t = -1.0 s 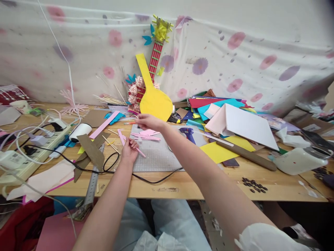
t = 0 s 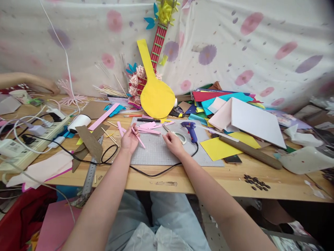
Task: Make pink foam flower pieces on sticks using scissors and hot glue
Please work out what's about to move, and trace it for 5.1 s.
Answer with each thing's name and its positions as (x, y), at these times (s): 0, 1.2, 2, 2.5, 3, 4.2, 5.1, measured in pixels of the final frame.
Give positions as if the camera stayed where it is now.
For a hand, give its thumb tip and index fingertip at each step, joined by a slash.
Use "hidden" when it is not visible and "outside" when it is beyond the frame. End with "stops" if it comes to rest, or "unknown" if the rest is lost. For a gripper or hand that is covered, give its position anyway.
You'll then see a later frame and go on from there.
bunch of pink sticks: (149, 131) (146, 113) (156, 123) (148, 129) (141, 134) (183, 131) (182, 124)
long thin pink foam strip: (166, 124) (166, 124) (166, 124) (166, 124) (166, 124) (166, 124) (156, 127)
left hand: (132, 126)/(135, 125) (149, 110)/(145, 106) (162, 127)/(160, 126) unknown
right hand: (163, 135)/(167, 140) (164, 136)/(166, 139) (163, 137)/(163, 133) (168, 136)/(167, 133) (176, 137)/(173, 132) (177, 126)/(175, 129) (173, 127)/(170, 133)

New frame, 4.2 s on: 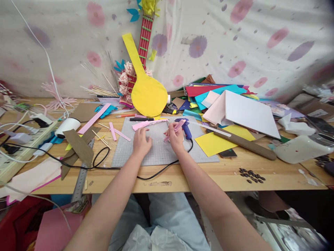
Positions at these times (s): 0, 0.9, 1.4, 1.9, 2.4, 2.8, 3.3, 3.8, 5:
bunch of pink sticks: (175, 130) (175, 122) stops
long thin pink foam strip: (158, 122) (148, 127) (144, 128) (125, 134) (118, 134) (117, 138) stops
left hand: (149, 137)/(150, 130) (161, 131)/(158, 123) (140, 139)/(141, 133) (158, 131)/(158, 125) (137, 134)/(135, 127) (168, 144)/(166, 135) (161, 142)/(160, 132) (149, 141)/(151, 138) (150, 142)/(150, 143)

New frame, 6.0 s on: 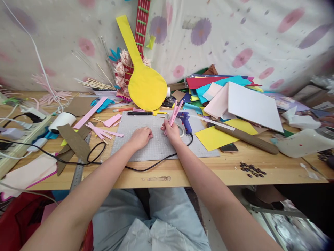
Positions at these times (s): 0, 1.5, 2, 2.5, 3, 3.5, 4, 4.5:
yellow guitar-shaped cutout: (146, 84) (146, 84) (146, 84) (146, 84) (146, 84) (144, 83) (145, 82) (132, 122)
bunch of pink sticks: (174, 115) (174, 116) (181, 117) (177, 115) (171, 113) (167, 94) (172, 95) (164, 107)
left hand: (151, 135)/(151, 136) (140, 130)/(141, 127) (167, 140)/(165, 131) (136, 130)/(134, 122) (128, 118)/(129, 118) (124, 106)/(126, 113) (122, 112)/(123, 121) (96, 111)/(99, 107)
right hand: (165, 119)/(163, 125) (165, 119)/(163, 125) (170, 118)/(168, 124) (167, 118)/(165, 125) (162, 119)/(163, 125) (159, 98)/(161, 99) (161, 98)/(163, 99) (156, 116)/(160, 118)

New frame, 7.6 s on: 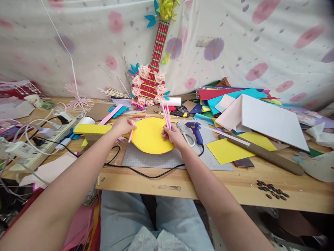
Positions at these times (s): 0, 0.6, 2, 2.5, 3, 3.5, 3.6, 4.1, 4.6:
bunch of pink sticks: (167, 119) (166, 118) (183, 119) (178, 127) (173, 127) (177, 126) stops
pink foam stick: (131, 133) (137, 131) (134, 133) (134, 133) (132, 126) (132, 125) (132, 124) (130, 131) hidden
left hand: (137, 129)/(132, 127) (141, 126)/(138, 124) (139, 129)/(134, 127) (138, 125)/(132, 122) (138, 127)/(135, 122) (137, 127)/(134, 122) (138, 127)/(134, 121) (170, 119)/(168, 119) (170, 111)/(166, 112)
right hand: (164, 126)/(165, 128) (163, 127)/(164, 128) (180, 119)/(180, 122) (176, 123)/(176, 127) (170, 128)/(170, 128) (175, 131)/(176, 125) (175, 130)/(176, 124) (176, 128)/(178, 123) (173, 131)/(174, 126)

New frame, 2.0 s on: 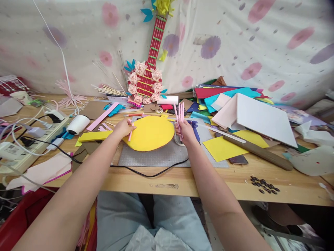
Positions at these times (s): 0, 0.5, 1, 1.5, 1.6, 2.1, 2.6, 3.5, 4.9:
bunch of pink sticks: (180, 117) (176, 125) (171, 126) (176, 124) (176, 123) (179, 121) (177, 120) (169, 122) (179, 122)
pink foam stick: (130, 132) (130, 132) (129, 124) (129, 123) (129, 123) (126, 130) hidden hidden hidden
pink foam stick: hidden hidden hidden hidden hidden hidden (163, 114) (145, 126) (173, 109)
left hand: (135, 128)/(131, 126) (134, 123)/(128, 121) (134, 126)/(131, 120) (134, 126)/(131, 120) (134, 126)/(130, 120) (167, 117)/(166, 117) (167, 110)/(164, 111) (149, 125)/(147, 125) (176, 123)/(171, 116)
right hand: (178, 118)/(178, 121) (174, 122)/(173, 126) (168, 126)/(167, 127) (172, 129)/(173, 123) (172, 129)/(173, 123) (173, 127)/(175, 122) (170, 130)/(171, 124) (165, 134)/(168, 125) (172, 131)/(176, 125)

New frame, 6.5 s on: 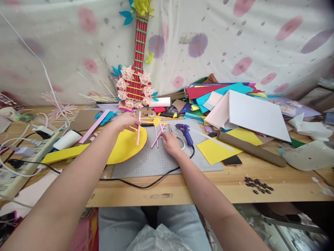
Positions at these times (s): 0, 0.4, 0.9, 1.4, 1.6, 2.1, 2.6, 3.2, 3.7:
yellow guitar-shaped cutout: (120, 146) (120, 146) (122, 147) (130, 146) (131, 147) (126, 147) stops
pink foam stick: (139, 128) (137, 141) (137, 141) (149, 140) (149, 140) (148, 144) stops
left hand: (144, 125)/(141, 122) (139, 139)/(138, 138) (138, 137)/(138, 136) (150, 136)/(148, 135) (150, 137)/(147, 135) (150, 137)/(147, 133) (150, 138)/(147, 132) (151, 140)/(150, 135) (152, 140)/(150, 135)
right hand: (163, 137)/(160, 136) (158, 137)/(159, 134) (146, 141)/(148, 133) (156, 140)/(157, 133) (156, 140)/(157, 133) (184, 143)/(187, 147) (180, 133)/(184, 135) (185, 132)/(186, 133) (185, 133)/(185, 133)

